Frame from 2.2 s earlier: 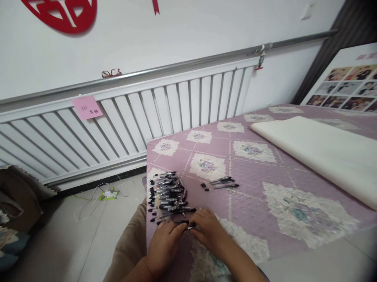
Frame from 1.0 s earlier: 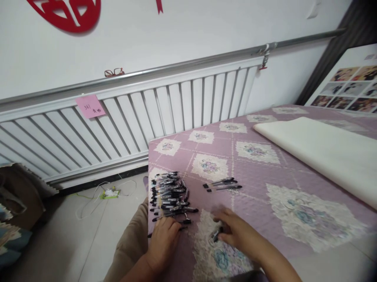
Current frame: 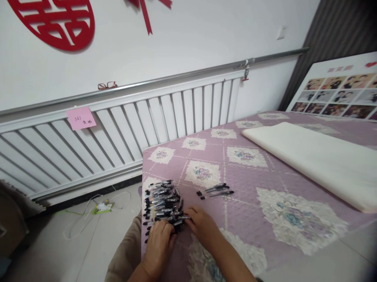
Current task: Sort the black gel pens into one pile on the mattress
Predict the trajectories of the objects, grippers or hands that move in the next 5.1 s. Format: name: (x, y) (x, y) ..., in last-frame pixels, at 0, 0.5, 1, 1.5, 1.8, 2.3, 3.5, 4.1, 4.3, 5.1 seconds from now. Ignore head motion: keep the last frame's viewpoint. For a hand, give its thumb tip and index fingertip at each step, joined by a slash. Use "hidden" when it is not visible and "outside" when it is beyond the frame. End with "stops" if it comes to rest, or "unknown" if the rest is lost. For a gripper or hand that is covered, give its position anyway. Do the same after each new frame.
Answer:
black gel pen: (220, 194) (214, 196) (202, 203) (178, 233) (178, 235) (173, 239) (172, 241) (172, 241) (172, 242) (168, 241)
left hand: (171, 234)/(173, 234) (172, 235)/(174, 234) (172, 237)/(177, 230) (176, 235)/(180, 233) (174, 236)/(178, 234) (172, 240)/(176, 238) (174, 243)/(178, 243) stops
right hand: (189, 218)/(183, 215) (221, 201)/(218, 192) (211, 209)/(209, 207) (188, 239)/(184, 232) (193, 235)/(191, 234) (197, 226)/(195, 225) (186, 238)/(186, 239) (186, 241)/(183, 233) (185, 236)/(187, 239) (195, 223)/(193, 225)

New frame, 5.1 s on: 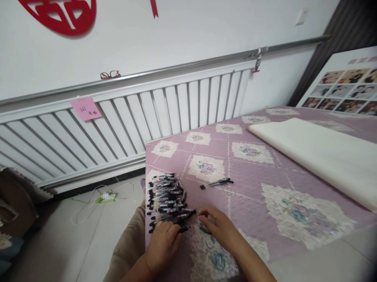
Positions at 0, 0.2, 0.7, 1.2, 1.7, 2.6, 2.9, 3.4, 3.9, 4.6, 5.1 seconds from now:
pile of black gel pens: (167, 198) (167, 198) (167, 198) (167, 198) (167, 198) (169, 196) (169, 195) (168, 190) (170, 187) (174, 187) (177, 188)
black gel pen: (173, 231) (173, 232) (173, 229) (172, 220) hidden hidden hidden hidden hidden hidden hidden
left hand: (177, 232)/(181, 232) (179, 234)/(182, 233) (179, 231)/(182, 231) (173, 224)/(177, 222) (173, 209)/(175, 208) (165, 219)/(163, 199) (165, 217)/(158, 194) (169, 208)/(163, 183) (170, 200)/(161, 180) (168, 182)/(162, 172) (174, 209)/(169, 184)
right hand: (200, 216)/(198, 217) (197, 219)/(193, 218) (212, 232)/(210, 227) (196, 218)/(190, 215) (216, 192)/(215, 183) (192, 232)/(187, 197) (186, 218)/(183, 190) (178, 203)/(179, 182) (177, 197)/(180, 178) (175, 196)/(179, 181) (187, 184)/(192, 177)

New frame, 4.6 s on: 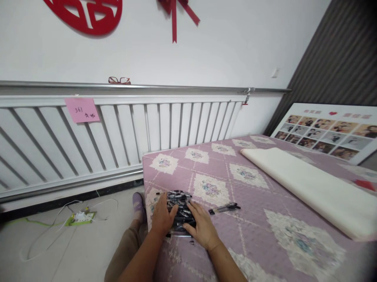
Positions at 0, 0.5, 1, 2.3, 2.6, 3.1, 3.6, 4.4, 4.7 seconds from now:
black gel pen: (228, 209) (228, 209) (228, 209) (227, 215) (230, 219) (205, 252) (198, 251) (195, 254) (194, 259)
left hand: (173, 206)/(166, 193) (182, 241)/(177, 209) (180, 238)/(176, 210) (190, 244)/(191, 246) (188, 243)/(189, 241) (193, 256)/(197, 241) (181, 250)/(185, 251) (184, 257)/(187, 256) (188, 262)/(189, 261)
right hand: (184, 224)/(186, 205) (197, 210)/(200, 200) (225, 215)/(225, 206) (223, 219)/(223, 214) (226, 228)/(225, 223) (207, 255)/(202, 250) (212, 251)/(208, 245) (212, 251)/(209, 244) (207, 257)/(207, 262)

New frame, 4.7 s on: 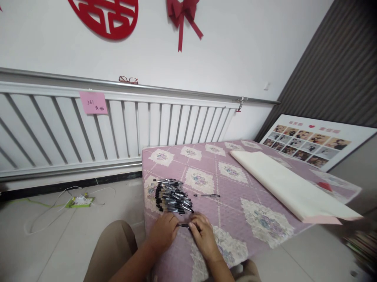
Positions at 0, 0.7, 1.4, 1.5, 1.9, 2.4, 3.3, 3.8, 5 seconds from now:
right hand: (191, 222)/(191, 226) (186, 224)/(187, 229) (187, 224)/(186, 228) (187, 226)/(186, 224) (186, 223)/(186, 227) (186, 222)/(185, 227) (186, 223)/(185, 225) (186, 221)/(186, 227) (190, 220)/(189, 218)

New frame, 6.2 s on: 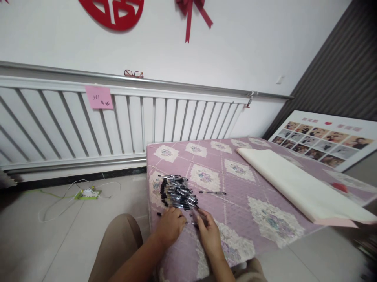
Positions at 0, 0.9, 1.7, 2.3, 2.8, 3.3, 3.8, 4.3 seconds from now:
black gel pen: (216, 193) (216, 193) (215, 192) (214, 195) (190, 220) stops
left hand: (186, 223)/(184, 224) (179, 214)/(180, 217) (179, 210)/(182, 211) (180, 211)/(184, 211) (187, 219)/(191, 215) (187, 220)/(188, 218) stops
right hand: (198, 215)/(197, 209) (196, 218)/(191, 212) (214, 196)/(214, 189) (217, 202)/(215, 200) (194, 222)/(190, 221) (194, 222)/(191, 220) (195, 222)/(191, 218) (194, 221)/(191, 216)

